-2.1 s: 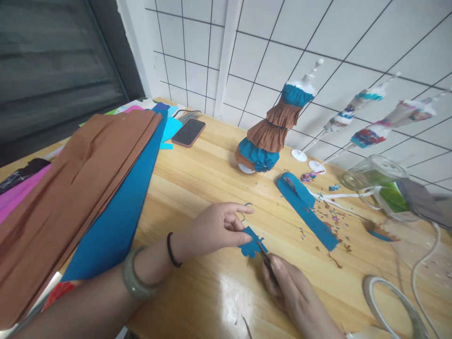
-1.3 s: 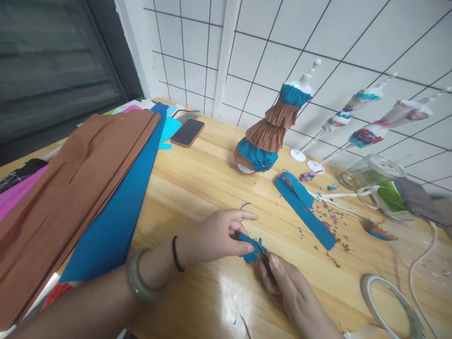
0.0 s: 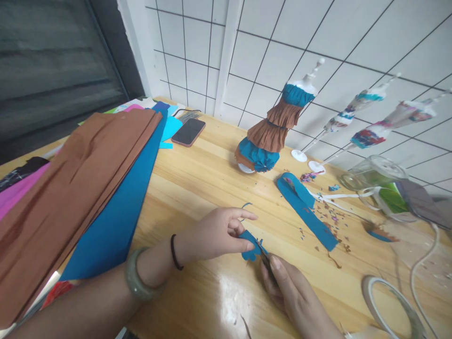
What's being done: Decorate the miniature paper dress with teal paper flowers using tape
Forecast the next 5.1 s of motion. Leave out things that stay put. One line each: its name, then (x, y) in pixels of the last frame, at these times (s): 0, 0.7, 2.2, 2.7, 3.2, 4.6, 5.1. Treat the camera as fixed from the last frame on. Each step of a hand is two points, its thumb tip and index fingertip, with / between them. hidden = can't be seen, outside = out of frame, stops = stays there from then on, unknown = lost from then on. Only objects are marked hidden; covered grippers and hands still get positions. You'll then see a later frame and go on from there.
left hand: (255, 248)/(258, 220) (255, 246)/(257, 220) (254, 238)/(253, 210) (254, 237)/(253, 211) (255, 237)/(253, 211) (254, 239)/(254, 211) (254, 225)/(252, 210)

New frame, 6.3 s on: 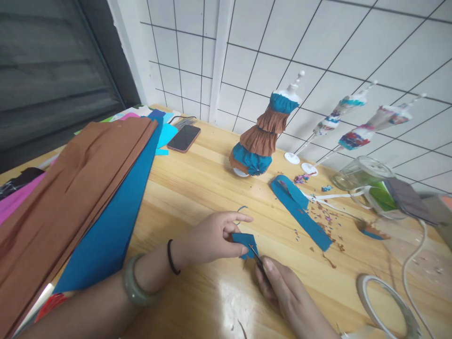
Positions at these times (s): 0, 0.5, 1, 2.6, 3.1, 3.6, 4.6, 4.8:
small teal paper flower cutout: (245, 243) (245, 243) (245, 244) (251, 253) (253, 254) (253, 256) stops
left hand: (248, 253)/(253, 222) (248, 253)/(253, 224) (247, 254)/(253, 225) (248, 259)/(254, 230) (253, 263)/(256, 233) (252, 257)/(254, 229) stops

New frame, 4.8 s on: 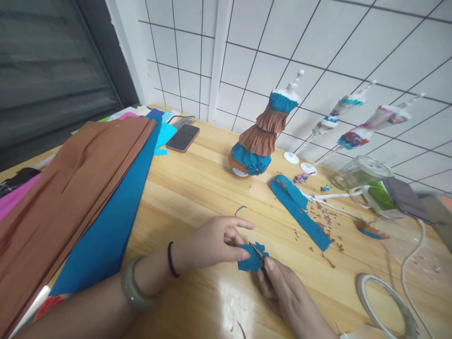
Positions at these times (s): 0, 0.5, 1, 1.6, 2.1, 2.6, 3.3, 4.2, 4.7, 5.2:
right hand: (263, 259)/(262, 282) (263, 258)/(265, 284) (264, 259)/(265, 284) (262, 257)/(266, 287) (264, 258)/(266, 285) (262, 258)/(267, 287) (263, 259)/(265, 285) (262, 259)/(266, 290) (263, 259)/(267, 290) (263, 258)/(264, 286)

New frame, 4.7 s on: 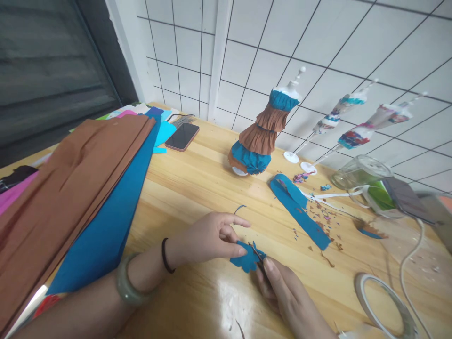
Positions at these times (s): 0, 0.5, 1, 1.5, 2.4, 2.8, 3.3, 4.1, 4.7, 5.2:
small teal paper flower cutout: (248, 257) (249, 258) (249, 259) (248, 259) (246, 258) (245, 256) (244, 256) (243, 254) (245, 245) (247, 240)
left hand: (248, 254)/(251, 229) (249, 256)/(252, 230) (249, 258)/(252, 231) (249, 256)/(252, 231) (248, 253)/(250, 227) (246, 249)/(249, 226) (246, 247)/(249, 224) (246, 245)/(249, 221) (252, 254)/(251, 219) (257, 245)/(251, 222)
right hand: (262, 258)/(266, 289) (262, 257)/(263, 285) (263, 259)/(262, 284) (263, 259)/(264, 287) (261, 258)/(265, 288) (261, 257)/(265, 289) (262, 259)/(266, 291) (261, 258)/(266, 289) (263, 256)/(265, 286) (267, 257)/(261, 279)

